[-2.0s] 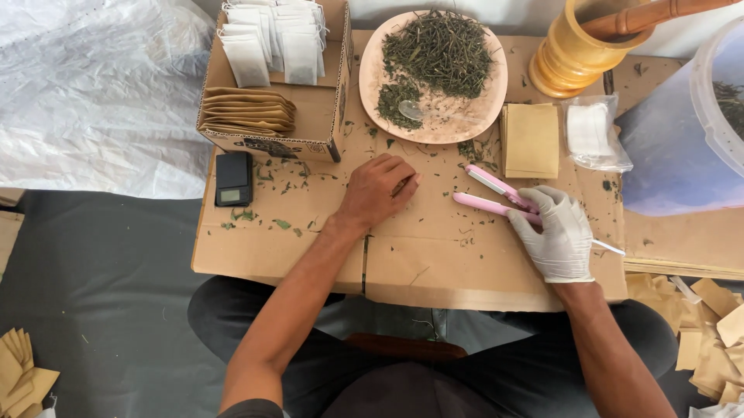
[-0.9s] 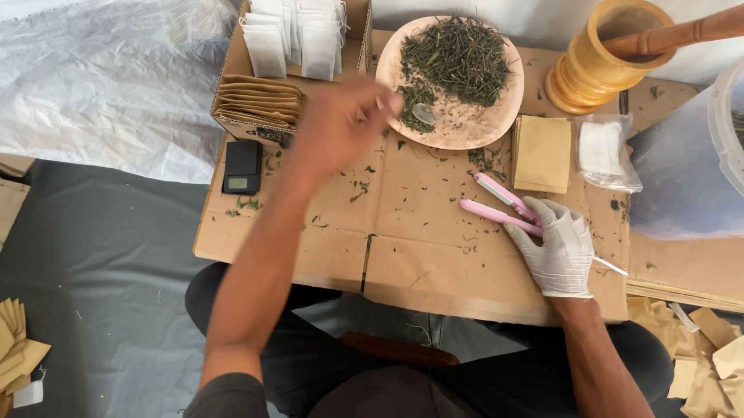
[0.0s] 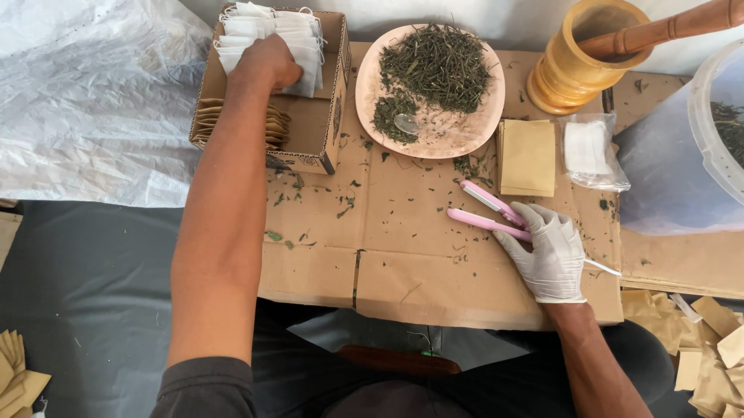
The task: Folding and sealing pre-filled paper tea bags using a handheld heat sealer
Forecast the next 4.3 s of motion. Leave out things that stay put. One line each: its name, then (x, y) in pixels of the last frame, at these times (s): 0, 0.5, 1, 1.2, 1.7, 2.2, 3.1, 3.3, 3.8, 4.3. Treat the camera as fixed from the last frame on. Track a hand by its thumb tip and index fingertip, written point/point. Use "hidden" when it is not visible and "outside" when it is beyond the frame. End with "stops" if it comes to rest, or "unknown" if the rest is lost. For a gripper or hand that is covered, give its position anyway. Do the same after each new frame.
white filled tea bag: (305, 70) (305, 70) (309, 64) (307, 65) (281, 5) (398, 129) (464, 190) (463, 195) (458, 204) (473, 200)
left hand: (289, 71)/(282, 61) (309, 73)/(280, 70) (304, 78)/(284, 59) (285, 67)/(278, 55) (271, 17)/(272, 6) (380, 144)/(387, 104) (447, 226)/(446, 215) (452, 207)/(449, 172) (456, 199)/(444, 149) (439, 223)/(420, 190)
right hand: (501, 231)/(515, 205) (500, 230)/(515, 205) (501, 232)/(515, 206) (501, 232)/(515, 206) (501, 232)/(515, 205) (528, 220)/(534, 192) (473, 178)/(475, 165) (461, 185)/(464, 171) (456, 193)/(456, 179) (476, 186)/(477, 173)

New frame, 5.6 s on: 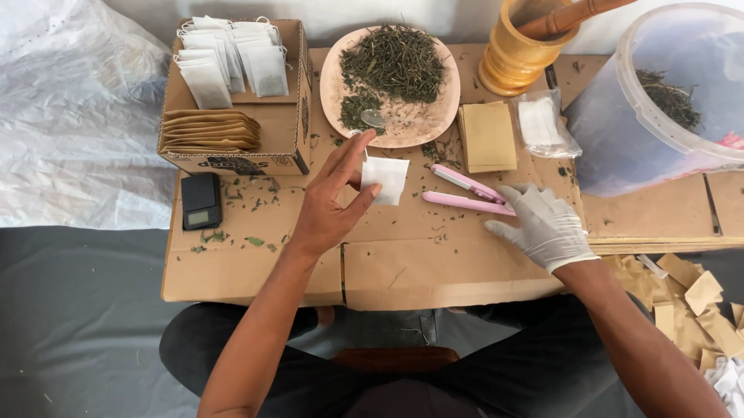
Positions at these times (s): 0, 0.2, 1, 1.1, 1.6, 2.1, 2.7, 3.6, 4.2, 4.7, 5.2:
pink handheld heat sealer: (474, 194) (474, 194) (479, 166) (470, 168) (461, 168) (455, 167) (450, 165) (440, 175) (434, 174) (429, 172) (425, 173)
white filled tea bag: (385, 180) (381, 182) (419, 166) (428, 167) (432, 183) (431, 185) (425, 184) hidden hidden hidden hidden
left hand: (375, 186)/(366, 137) (372, 188)/(361, 141) (408, 174)/(408, 127) (418, 173)/(422, 127) (424, 180)/(424, 135) (422, 181)/(422, 137) (415, 179)/(414, 133) (408, 202)/(408, 164) (404, 196)/(407, 165) (402, 190)/(406, 162) (400, 193)/(400, 162)
right hand: (489, 226)/(498, 192) (478, 222)/(488, 183) (475, 192)/(464, 154) (456, 194)/(456, 148) (450, 189)/(447, 159) (450, 187)/(449, 161) (442, 184)/(440, 158) (439, 193)/(431, 166) (432, 190)/(427, 163) (427, 187)/(421, 162) (425, 193)/(417, 166)

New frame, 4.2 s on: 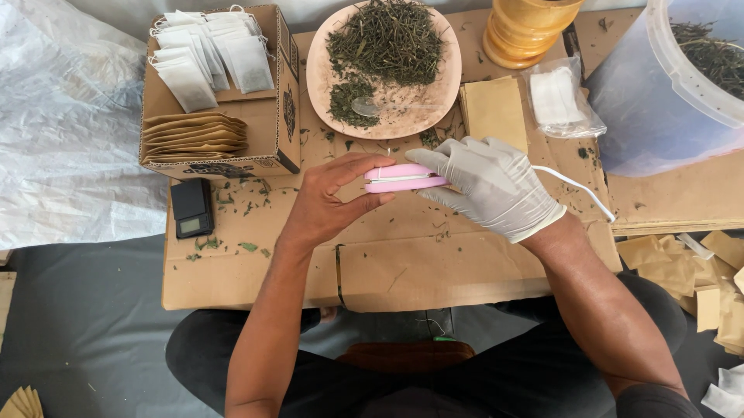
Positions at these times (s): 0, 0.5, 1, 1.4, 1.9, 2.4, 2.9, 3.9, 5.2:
pink handheld heat sealer: (414, 176) (412, 173) (408, 174) (406, 164) (413, 150) (414, 148) (418, 142) (412, 156) (412, 158)
white filled tea bag: hidden hidden hidden (386, 182) (388, 166) (388, 166) (393, 160) (390, 173) (391, 176)
left hand: (391, 197)/(392, 162) (389, 190)/(390, 159) (388, 192)/(386, 158) (392, 185)/(378, 129) (398, 171)/(394, 156) (400, 173)/(392, 173) (388, 165)/(392, 164) (400, 178)/(397, 177) (397, 184)/(392, 187)
right hand: (424, 187)/(416, 158) (420, 182)/(411, 155) (419, 189)/(408, 159) (407, 183)/(404, 151) (416, 163)/(407, 151) (424, 157)/(410, 154) (427, 150)/(413, 146) (419, 166)/(409, 162) (420, 169)/(411, 162)

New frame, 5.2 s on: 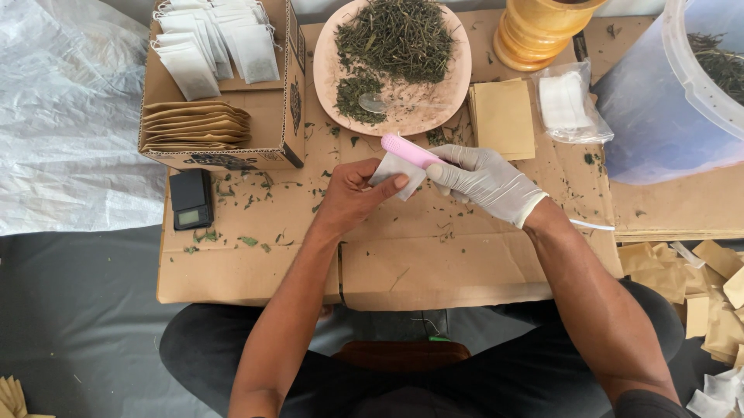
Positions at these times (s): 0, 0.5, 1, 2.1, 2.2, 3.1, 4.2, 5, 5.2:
right hand: (428, 168)/(419, 161) (427, 168)/(418, 158) (423, 169)/(420, 154) (416, 172)/(420, 151) (415, 175)/(419, 154) (417, 173)/(422, 151) (419, 176)/(421, 145) stops

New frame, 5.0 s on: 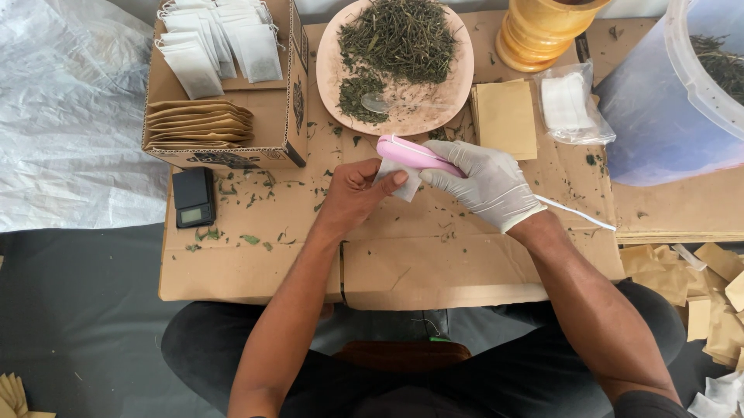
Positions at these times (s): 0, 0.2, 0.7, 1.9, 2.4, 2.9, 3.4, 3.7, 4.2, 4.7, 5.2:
pink handheld heat sealer: (418, 157) (419, 157) (419, 157) (419, 157) (417, 160) (455, 152) (477, 194) (476, 198) (477, 202) stops
white filled tea bag: (399, 178) (399, 178) (398, 179) (398, 178) (397, 179) (379, 152) (368, 144) stops
left hand: (397, 178)/(399, 180) (396, 179)/(400, 179) (396, 180)/(398, 181) (398, 180)/(401, 176) (397, 178)/(400, 175) (385, 160)/(385, 157) (372, 152)/(372, 147) stops
right hand: (421, 175)/(424, 145) (420, 176)/(423, 145) (422, 176)/(423, 147) (421, 176)/(424, 146) (422, 178)/(422, 148) (457, 175)/(462, 131) (475, 211)/(474, 175) (470, 217)/(470, 178) (474, 224)/(474, 177) (504, 171)/(506, 122) (513, 165)/(511, 129)

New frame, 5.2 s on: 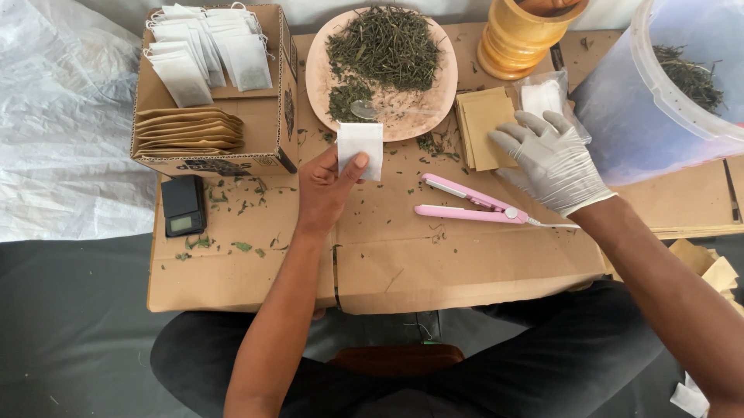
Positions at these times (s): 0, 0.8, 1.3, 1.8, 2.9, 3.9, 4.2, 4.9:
white filled tea bag: (359, 151) (368, 154) (403, 181) (412, 192) (399, 196) (462, 138) (421, 177) (416, 212)
brown paper sachet: (492, 128) (507, 64) (402, 193) (399, 209) (388, 221) (361, 189) (371, 189) (392, 176)
left hand: (365, 156)/(366, 153) (369, 166)/(373, 151) (397, 196)/(409, 174) (407, 206)/(378, 214) (400, 205)/(375, 216) (366, 179)/(367, 191) (381, 188)/(363, 204) (402, 179)/(383, 188)
right hand: (497, 168)/(494, 134) (557, 45)/(543, 35) (428, 162)/(430, 92) (426, 168)/(416, 89) (414, 179)/(399, 135) (488, 124)/(466, 132) (418, 180)/(426, 169) (403, 188)/(416, 191)

